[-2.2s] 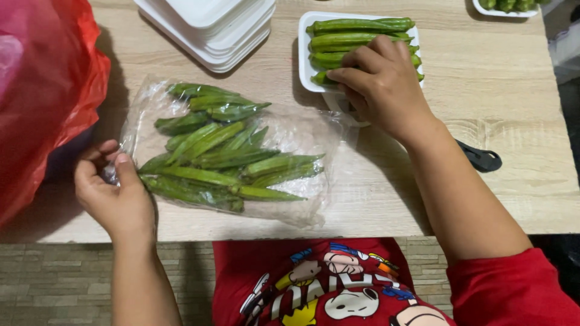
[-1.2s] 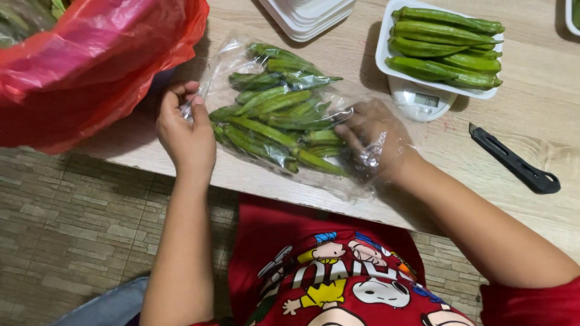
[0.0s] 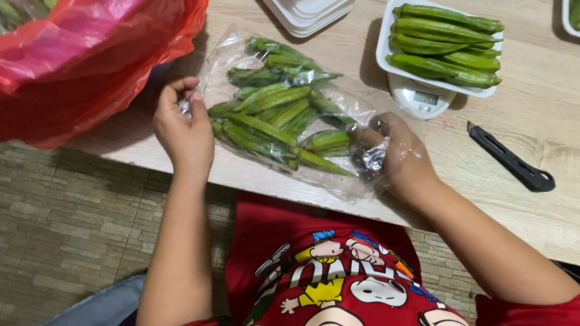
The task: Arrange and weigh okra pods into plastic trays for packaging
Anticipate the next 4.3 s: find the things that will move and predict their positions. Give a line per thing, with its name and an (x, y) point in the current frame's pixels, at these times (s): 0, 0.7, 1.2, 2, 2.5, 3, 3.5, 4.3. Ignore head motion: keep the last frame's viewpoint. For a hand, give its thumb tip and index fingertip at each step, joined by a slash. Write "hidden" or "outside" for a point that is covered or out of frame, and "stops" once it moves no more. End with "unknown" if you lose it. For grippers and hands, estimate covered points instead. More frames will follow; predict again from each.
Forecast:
long light green okra pod: hidden (499, 82) (433, 46) (429, 52) (434, 54) stops
left hand: (194, 99)/(193, 85) (195, 101)/(184, 89) (194, 98)/(185, 89) (195, 96)/(184, 88) (196, 99)/(188, 85) (208, 104)/(195, 85) (236, 157)/(237, 125) (260, 147)/(244, 114)
right hand: (346, 135)/(359, 128) (530, 99)/(534, 87) (450, 54)/(465, 45) (444, 61)/(450, 38) (423, 181)/(406, 180) (331, 161)/(315, 134) (329, 155)/(318, 142) (336, 140)/(336, 130)

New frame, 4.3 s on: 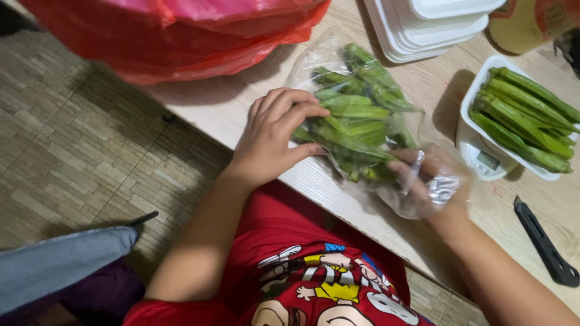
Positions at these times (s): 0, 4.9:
clear plastic bag of okra: (362, 125) (351, 130)
left hand: (324, 151)/(324, 115) (269, 224)/(256, 245)
right hand: (397, 169)/(398, 160) (420, 190)/(416, 174)

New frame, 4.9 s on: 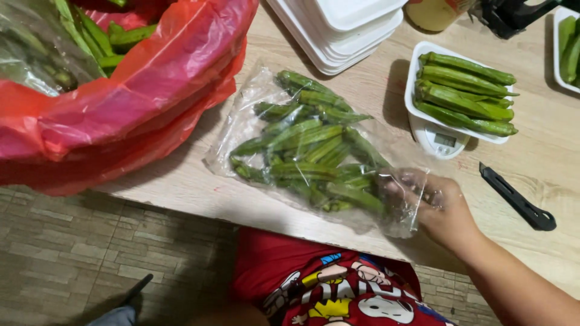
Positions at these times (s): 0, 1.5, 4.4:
clear plastic bag of okra: (313, 152) (326, 148) (326, 153)
short curved dark green okra pod: hidden (456, 187) (451, 87)
left hand: (250, 315)/outside (311, 184)/(291, 160) (277, 182)/(261, 171)
right hand: (394, 192)/(385, 176) (470, 193)/(467, 199) outside/(575, 196)

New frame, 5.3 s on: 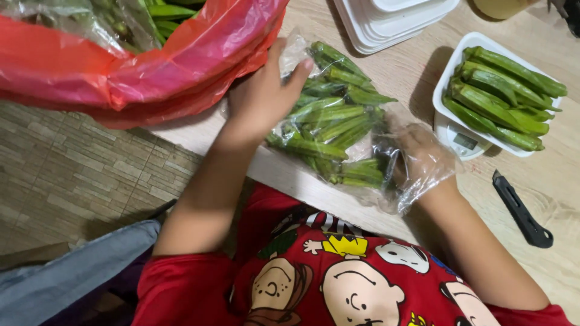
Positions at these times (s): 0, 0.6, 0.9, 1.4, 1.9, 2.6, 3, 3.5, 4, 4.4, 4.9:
slender pointed okra pod: hidden hidden hidden hidden (364, 106) outside (554, 34) (515, 45) (515, 49) stops
left hand: (309, 61)/(281, 36) (336, 67)/(337, 53) (327, 50)/(337, 50) (330, 61)/(328, 61) (328, 71)/(322, 55) (275, 135)/(260, 120) (272, 123)/(256, 115) (273, 121)/(260, 118) (277, 120)/(264, 115) (269, 125)/(262, 118) (272, 133)/(263, 124)
right hand: (399, 146)/(391, 116) (381, 128)/(393, 98) (384, 130)/(388, 100) (376, 128)/(382, 111) (383, 132)/(388, 121) outside (561, 44)/(579, 36) (530, 55)/(526, 42) outside (528, 193)/(520, 179) (388, 173)/(387, 162)

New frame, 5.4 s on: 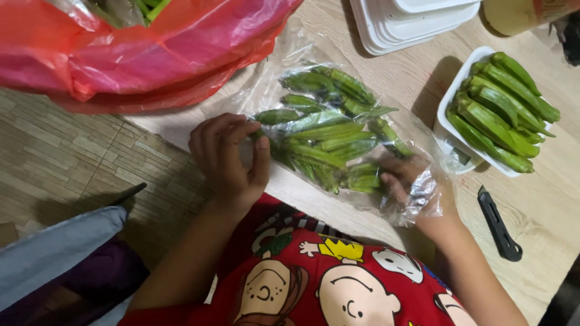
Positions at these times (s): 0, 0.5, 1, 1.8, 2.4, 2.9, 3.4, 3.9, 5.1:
short curved dark green okra pod: (497, 103) (497, 103) (497, 103) (497, 103) (497, 103) (497, 103) (497, 103) (497, 103) outside
small slightly curved okra pod: hidden hidden hidden (545, 166) (530, 88) outside outside (561, 96) hidden
left hand: (264, 141)/(255, 126) (261, 144)/(255, 128) (266, 144)/(259, 130) (287, 132)/(263, 126) (270, 130)/(257, 127) stops
right hand: (382, 174)/(384, 163) (391, 134)/(400, 136) (413, 182)/(429, 176) (549, 183)/(557, 183) (541, 99)/(551, 97) outside (560, 110)/(563, 91) (549, 93)/(550, 80) outside

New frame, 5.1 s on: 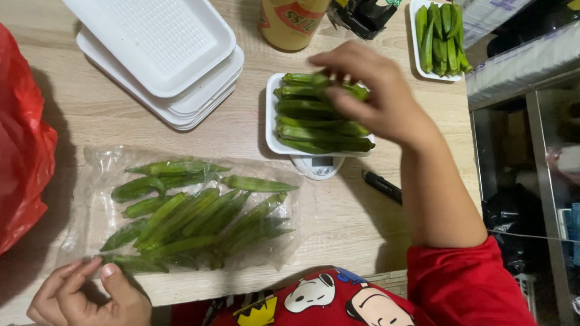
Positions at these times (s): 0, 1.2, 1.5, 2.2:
short curved dark green okra pod: (328, 89) (349, 124) stops
right hand: (328, 90)/(311, 65) (391, 120)/(392, 116) (402, 117)/(403, 113) (407, 116)/(407, 114)

